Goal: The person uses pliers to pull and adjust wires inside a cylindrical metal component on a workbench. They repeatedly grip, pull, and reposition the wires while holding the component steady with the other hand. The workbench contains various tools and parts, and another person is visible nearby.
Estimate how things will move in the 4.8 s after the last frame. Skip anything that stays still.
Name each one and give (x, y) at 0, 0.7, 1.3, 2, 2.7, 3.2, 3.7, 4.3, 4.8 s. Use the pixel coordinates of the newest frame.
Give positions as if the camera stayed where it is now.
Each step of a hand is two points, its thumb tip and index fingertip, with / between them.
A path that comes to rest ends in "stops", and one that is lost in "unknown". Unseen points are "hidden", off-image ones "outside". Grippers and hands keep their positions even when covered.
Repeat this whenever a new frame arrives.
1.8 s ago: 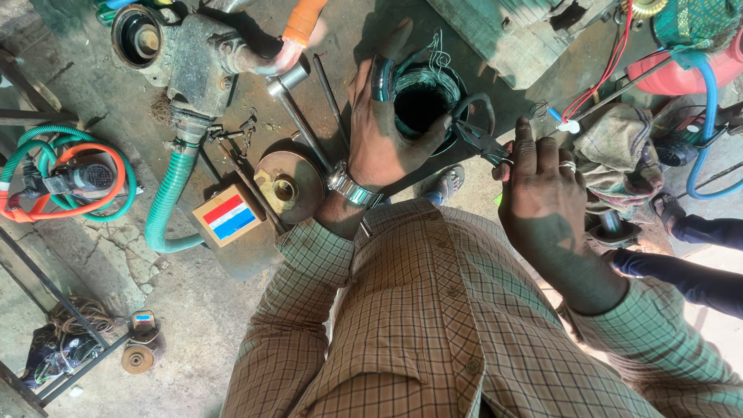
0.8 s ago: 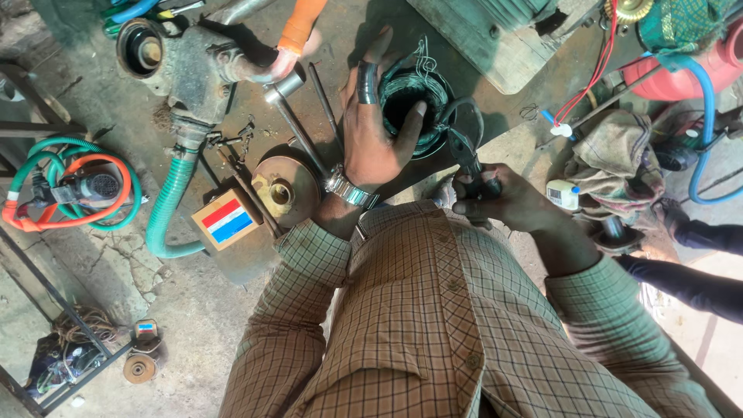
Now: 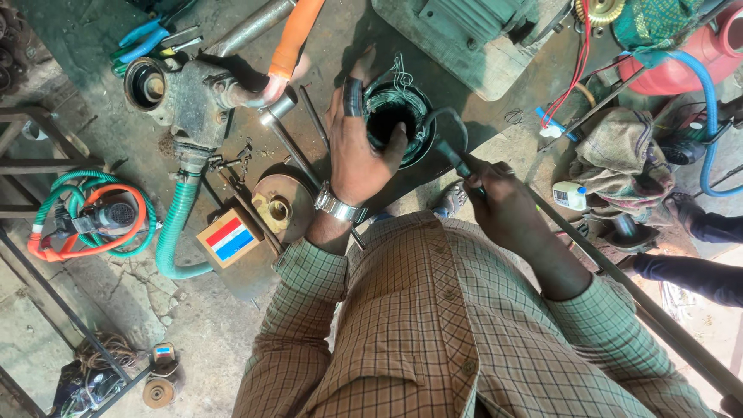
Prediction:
pliers with red and green handles: (464, 172) (475, 169) (468, 130) (466, 138) (456, 171) (450, 154) (462, 157) (475, 142) (471, 143)
green and black lead cable: (448, 111) (445, 113) (448, 112) (448, 112) (447, 115) (440, 112) (434, 106) (450, 116) (455, 114)
left hand: (404, 125)/(370, 63) (409, 140)/(394, 105) (379, 110)/(370, 65) (380, 109)/(370, 67) (368, 120)/(367, 74) (371, 121)/(367, 72) (390, 68)/(385, 18) (392, 132)/(384, 125) (392, 126)/(393, 61)
right hand: (468, 190)/(465, 164) (482, 191)/(473, 153) (487, 142)/(489, 93) (501, 154)/(494, 131) (440, 205)/(446, 192) (437, 172)/(428, 173) (458, 177)/(455, 166) (501, 158)/(483, 114) (500, 154)/(480, 116)

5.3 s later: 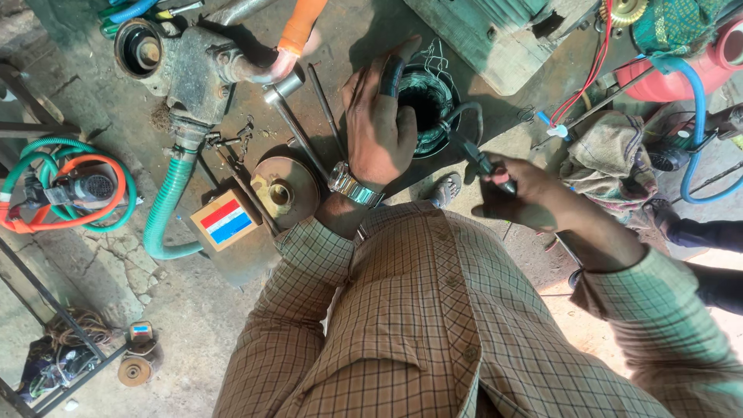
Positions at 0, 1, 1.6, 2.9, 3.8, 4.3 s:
pliers with red and green handles: (482, 163) (473, 175) (480, 173) (467, 158) (482, 112) hidden
cylindrical metal motor stator with windings: (421, 110) (415, 113) (419, 113) (418, 117) (412, 109) (404, 85)
green and black lead cable: (468, 106) (468, 112) (469, 112) (447, 87) (409, 66) (409, 66)
left hand: (399, 112)/(406, 48) (423, 126)/(439, 91) (421, 120)/(438, 93) (433, 89)/(439, 46) (408, 112)/(400, 77) (440, 125)/(414, 94)
right hand: (477, 214)/(480, 190) (475, 197)/(462, 189) (472, 182)/(465, 195) (468, 188)/(453, 176) (454, 119)/(468, 113) (528, 76)/(576, 52)

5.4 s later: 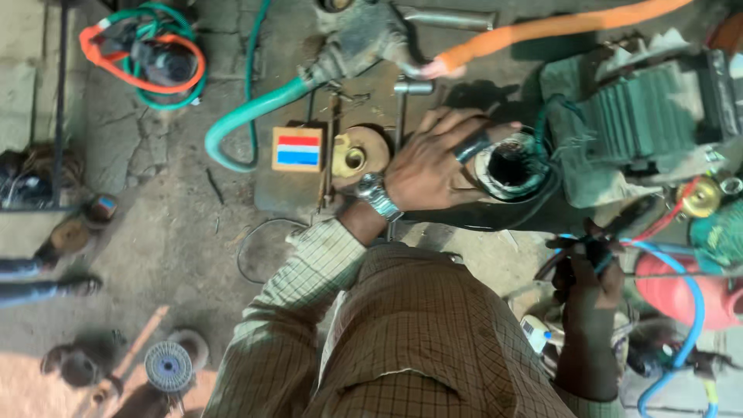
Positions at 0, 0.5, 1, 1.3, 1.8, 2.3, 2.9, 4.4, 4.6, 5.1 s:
pliers with red and green handles: (586, 253) (526, 254) (565, 284) (589, 254) (564, 239) (557, 242) (563, 242) (525, 281) (543, 259) (577, 259)
cylindrical metal motor stator with windings: (512, 165) (521, 177) (534, 171) (534, 171) (534, 171) (534, 171) (535, 173) (507, 183) (499, 182) (488, 178)
green and black lead cable: (542, 134) (542, 134) (548, 208) (499, 248) (476, 254) (486, 151) (510, 137) hidden hidden (464, 211)
left hand: (486, 203)/(507, 130) (529, 174)/(552, 108) (512, 219)/(551, 158) (471, 260)/(484, 203) (481, 260)/(473, 213) (494, 143)/(490, 102) (528, 139)/(541, 96) (498, 158)/(498, 121) (493, 155)/(492, 111) (444, 167)/(432, 128)
right hand: (577, 249)/(578, 234) (510, 275)/(513, 260) (532, 297)/(536, 283) (561, 267)/(558, 256) (550, 264)/(546, 240) (545, 269)/(542, 245) (544, 262)/(545, 239) (528, 281)/(503, 264) (539, 282)/(518, 256) (547, 288)/(560, 254)

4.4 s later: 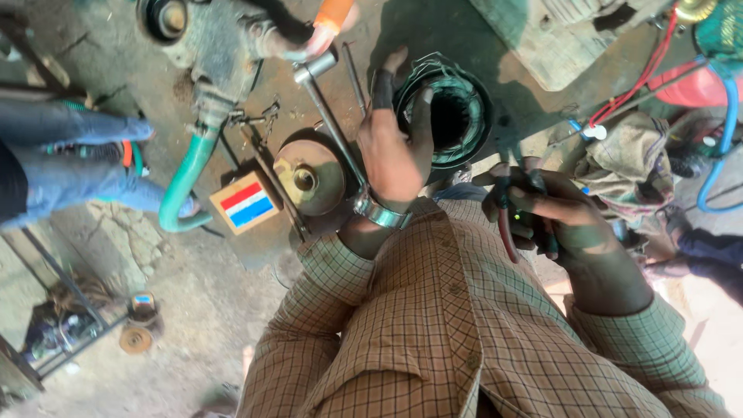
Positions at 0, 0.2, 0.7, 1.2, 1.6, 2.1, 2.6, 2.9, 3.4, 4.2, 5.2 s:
pliers with red and green handles: (519, 192) (526, 160) (561, 135) (528, 146) (527, 141) (512, 118) (512, 75) (531, 79) (471, 101) (443, 78) (525, 129)
cylindrical metal motor stator with windings: (447, 116) (440, 117) (428, 117) (430, 117) (434, 117) (437, 111) (433, 100) (432, 96) (433, 94) (431, 97) (436, 98)
left hand: (426, 91)/(402, 54) (420, 90)/(391, 45) (379, 131)/(345, 97) (406, 145)/(392, 104) (393, 136)/(354, 97) (400, 109)/(371, 61) (394, 115)/(357, 63) (401, 99)/(356, 35) (393, 93)/(350, 40) (386, 90)/(335, 32) (395, 116)/(370, 62)
right hand: (520, 193)/(490, 185) (532, 187)/(502, 168) (546, 180)/(543, 138) (526, 183)/(516, 150) (519, 185)/(514, 143) (496, 165)/(499, 114) (512, 124)/(513, 83) (535, 119)/(528, 80) (519, 104)/(495, 89) (505, 40)/(439, 23) (540, 163)/(530, 162)

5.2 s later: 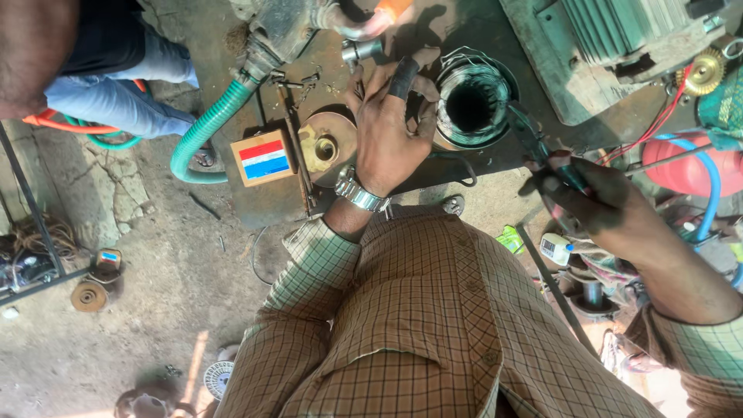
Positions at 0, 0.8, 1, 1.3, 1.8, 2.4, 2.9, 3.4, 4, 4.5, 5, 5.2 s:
pliers with red and green handles: (543, 153) (497, 100) (492, 101) (495, 110) (493, 136) (492, 140) (491, 143) (478, 141) (545, 172) (542, 173) (547, 180) (537, 178)
cylindrical metal motor stator with windings: (472, 103) (476, 105) (473, 104) (474, 105) (478, 103) (478, 105) (477, 107) (466, 106) (450, 103) (447, 103) (444, 103) (438, 108)
left hand: (429, 113)/(423, 54) (434, 116)/(426, 42) (434, 112)/(422, 38) (436, 114)/(422, 38) (436, 114)/(443, 39) (429, 120)/(458, 45) (429, 116)/(443, 43) (424, 123)/(429, 78) (468, 107)/(455, 72) unknown
right hand: (551, 187)/(541, 185) (536, 102)/(519, 64) (540, 108)/(514, 69) (521, 120)/(522, 84) (501, 173)/(500, 136) (493, 188)/(486, 149) (486, 184)/(490, 155) (473, 185)/(484, 157) (523, 198)/(537, 170) (521, 197)/(536, 173) (526, 199)/(546, 174) (520, 208)/(532, 180)

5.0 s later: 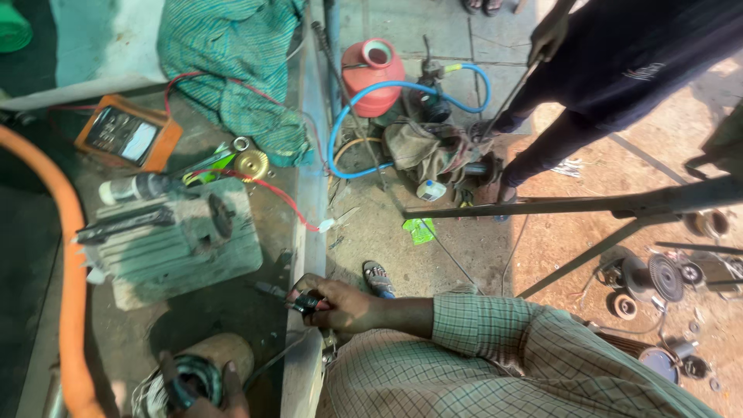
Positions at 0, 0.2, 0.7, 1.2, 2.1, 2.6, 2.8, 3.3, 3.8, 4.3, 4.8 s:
pliers with red and green handles: (295, 300) (297, 297) (262, 309) (226, 316) (250, 296) (240, 303) (231, 326) (146, 401) (154, 395) (187, 373) (212, 374)
cylindrical metal motor stator with windings: (203, 372) (203, 383) (194, 388) (194, 386) (174, 403) (169, 407) (172, 403) (180, 391) (190, 379) stops
left hand: (230, 360)/(204, 386) (242, 368)/(227, 399) (239, 364)/(205, 365) (239, 362)/(206, 362) outside outside outside (177, 415)/outside (179, 404)/outside (181, 402)/outside (178, 406)/outside
right hand: (307, 319)/(289, 299) (321, 314)/(298, 302) (280, 317)/(251, 305) (256, 185)/(243, 169) (258, 306)/(240, 287) (269, 312)/(249, 309) (249, 327)/(236, 325) (161, 341)/(131, 375) (166, 332)/(134, 376) (188, 324)/(176, 328) (259, 341)/(203, 340)

